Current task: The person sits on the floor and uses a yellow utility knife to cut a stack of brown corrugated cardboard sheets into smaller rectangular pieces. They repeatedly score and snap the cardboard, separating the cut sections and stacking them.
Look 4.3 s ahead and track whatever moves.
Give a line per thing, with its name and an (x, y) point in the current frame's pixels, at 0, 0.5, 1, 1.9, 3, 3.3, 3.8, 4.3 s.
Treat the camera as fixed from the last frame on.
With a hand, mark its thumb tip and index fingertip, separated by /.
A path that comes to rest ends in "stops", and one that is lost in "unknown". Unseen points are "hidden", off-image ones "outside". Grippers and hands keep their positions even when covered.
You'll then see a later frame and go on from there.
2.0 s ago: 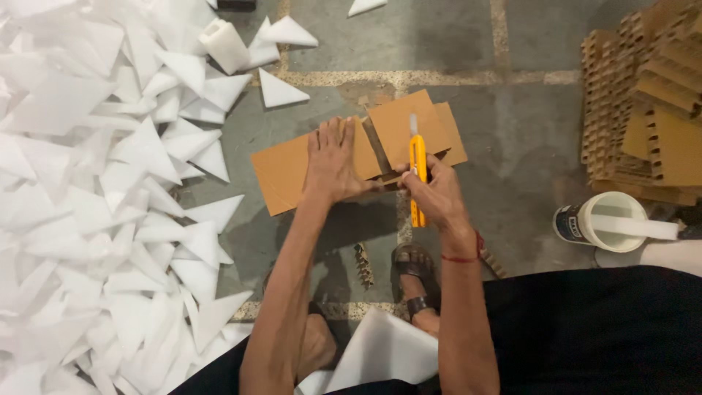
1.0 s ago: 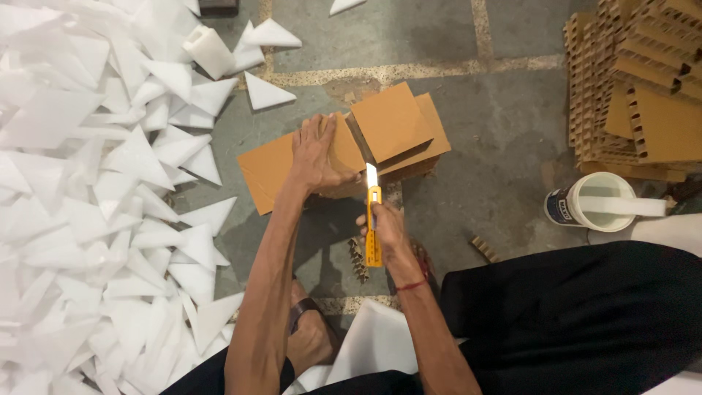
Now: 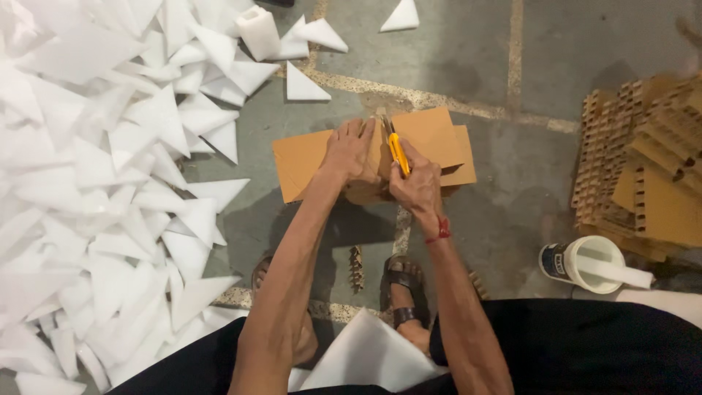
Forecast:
left hand: (377, 173)/(371, 116) (378, 183)/(369, 118) (379, 181)/(372, 117) (380, 181)/(378, 123) stops

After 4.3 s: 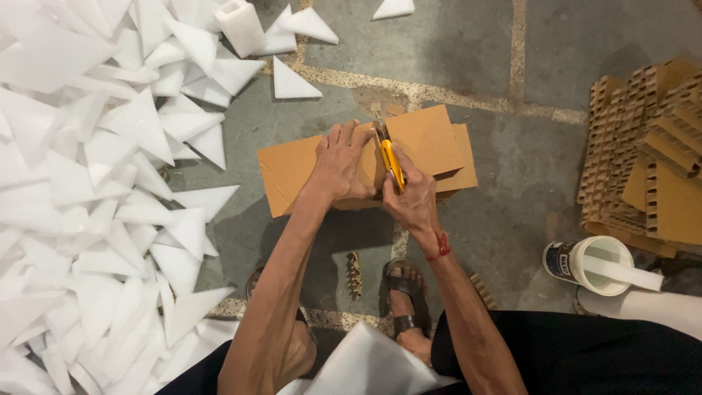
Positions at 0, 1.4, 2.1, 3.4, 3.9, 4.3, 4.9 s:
yellow utility knife: (391, 158) (392, 159) (392, 159) (393, 159) (392, 159) (395, 156) (390, 141)
left hand: (372, 192)/(371, 132) (373, 194)/(372, 132) (374, 194)/(374, 133) (376, 195)/(375, 131) (375, 193)/(374, 131) (373, 190)/(366, 124) (375, 179)/(367, 121)
right hand: (391, 177)/(397, 146) (391, 179)/(397, 146) (390, 178)/(397, 145) (393, 179)/(397, 145) (394, 177)/(396, 144) (395, 173)/(397, 141) (394, 155)/(391, 130)

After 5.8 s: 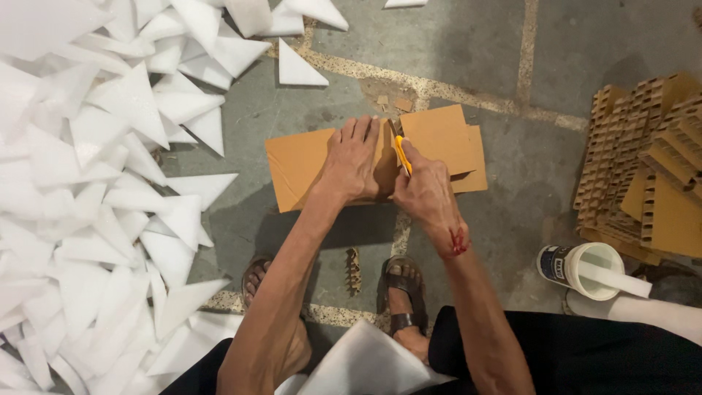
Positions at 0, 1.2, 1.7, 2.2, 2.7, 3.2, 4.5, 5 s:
yellow utility knife: (400, 150) (406, 153) (403, 149) (404, 156) (411, 182) (409, 160) (416, 167) (412, 167)
right hand: (405, 171)/(402, 138) (405, 169)/(411, 139) (404, 166)/(407, 136) (407, 171)/(408, 141) (411, 196)/(411, 168) (410, 174)/(414, 145) (416, 182)/(419, 153) (411, 182)/(417, 154)

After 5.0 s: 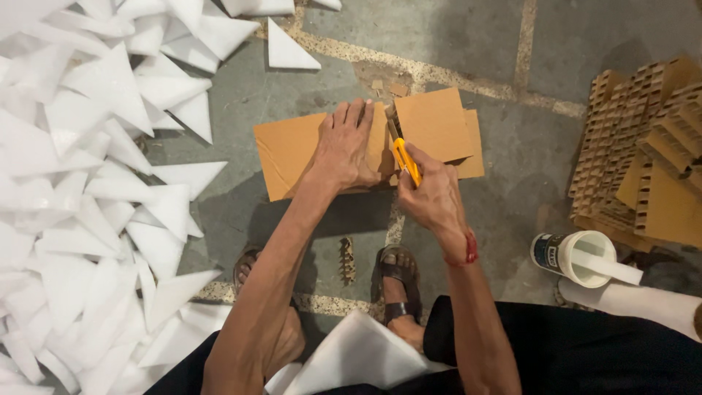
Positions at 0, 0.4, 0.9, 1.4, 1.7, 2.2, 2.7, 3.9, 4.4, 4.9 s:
yellow utility knife: (406, 158) (463, 155) (448, 159) (444, 65) (402, 138) (388, 149) (385, 148) (377, 138) (374, 131) (372, 125)
scored brown cardboard strip: (363, 144) (363, 136) (351, 116) (384, 145) (387, 144) (386, 140) stops
left hand: (377, 176)/(367, 102) (382, 175)/(370, 96) (390, 130)/(311, 109) (414, 193)/(408, 186) (374, 202)/(323, 111) (360, 194)/(343, 119) (362, 195)/(343, 118) (347, 175)/(346, 116) (338, 159)/(350, 112) (340, 170)/(351, 117)
right hand: (405, 173)/(411, 145) (456, 175)/(466, 161) (419, 208)/(431, 170) (437, 89)/(449, 52) (404, 156)/(403, 138) (385, 156)/(389, 133) (384, 157)/(386, 132) (378, 157)/(380, 131) (376, 151)/(378, 129) (373, 145)/(377, 131)

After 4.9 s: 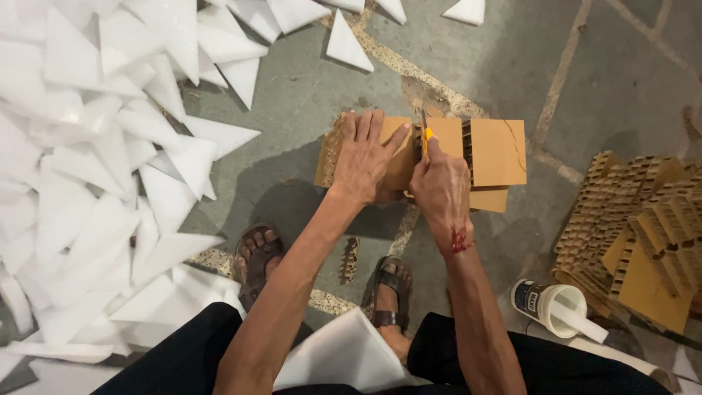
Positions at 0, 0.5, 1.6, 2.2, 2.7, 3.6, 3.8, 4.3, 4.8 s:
yellow utility knife: (427, 137) (425, 136) (432, 151) (430, 150) (438, 178) (439, 206) (436, 210) (467, 192) (436, 152)
left hand: (373, 173)/(401, 126) (376, 163)/(404, 118) (383, 158)/(405, 117) (385, 157)/(406, 116) (393, 186)/(406, 120) (402, 194)/(405, 121) (402, 195)/(404, 120) (404, 194)/(405, 120) (387, 183)/(406, 122)
right hand: (424, 156)/(428, 144) (424, 152)/(428, 145) (428, 159)/(432, 154) (429, 158)/(432, 150) (434, 188)/(438, 173) (437, 220)/(442, 197) (434, 224)/(441, 199) (462, 204)/(475, 181) (435, 160)/(445, 140)

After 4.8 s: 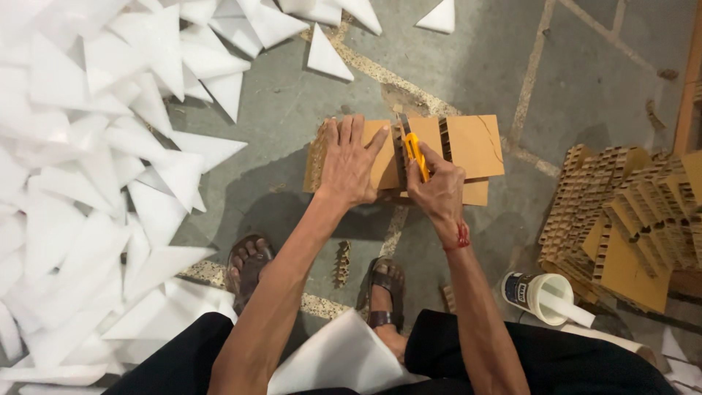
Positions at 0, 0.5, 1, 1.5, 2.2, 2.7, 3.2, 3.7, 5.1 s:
yellow utility knife: (415, 153) (408, 136) (414, 173) (413, 214) (415, 177) (396, 168) (413, 187) (399, 150) (394, 142)
left hand: (370, 185)/(384, 124) (379, 190)/(381, 128) (375, 185)/(384, 124) (386, 197)/(382, 127) (379, 196)/(379, 127) (373, 192)/(379, 126) (373, 195)/(383, 136) (373, 186)/(385, 136) (364, 174)/(368, 125)
right hand: (414, 160)/(423, 140) (406, 144)/(409, 131) (412, 185)/(416, 168) (409, 227)/(416, 202) (413, 188)/(422, 164) (397, 192)/(399, 167) (410, 199)/(418, 173) (400, 166)/(401, 153) (390, 153)/(400, 155)

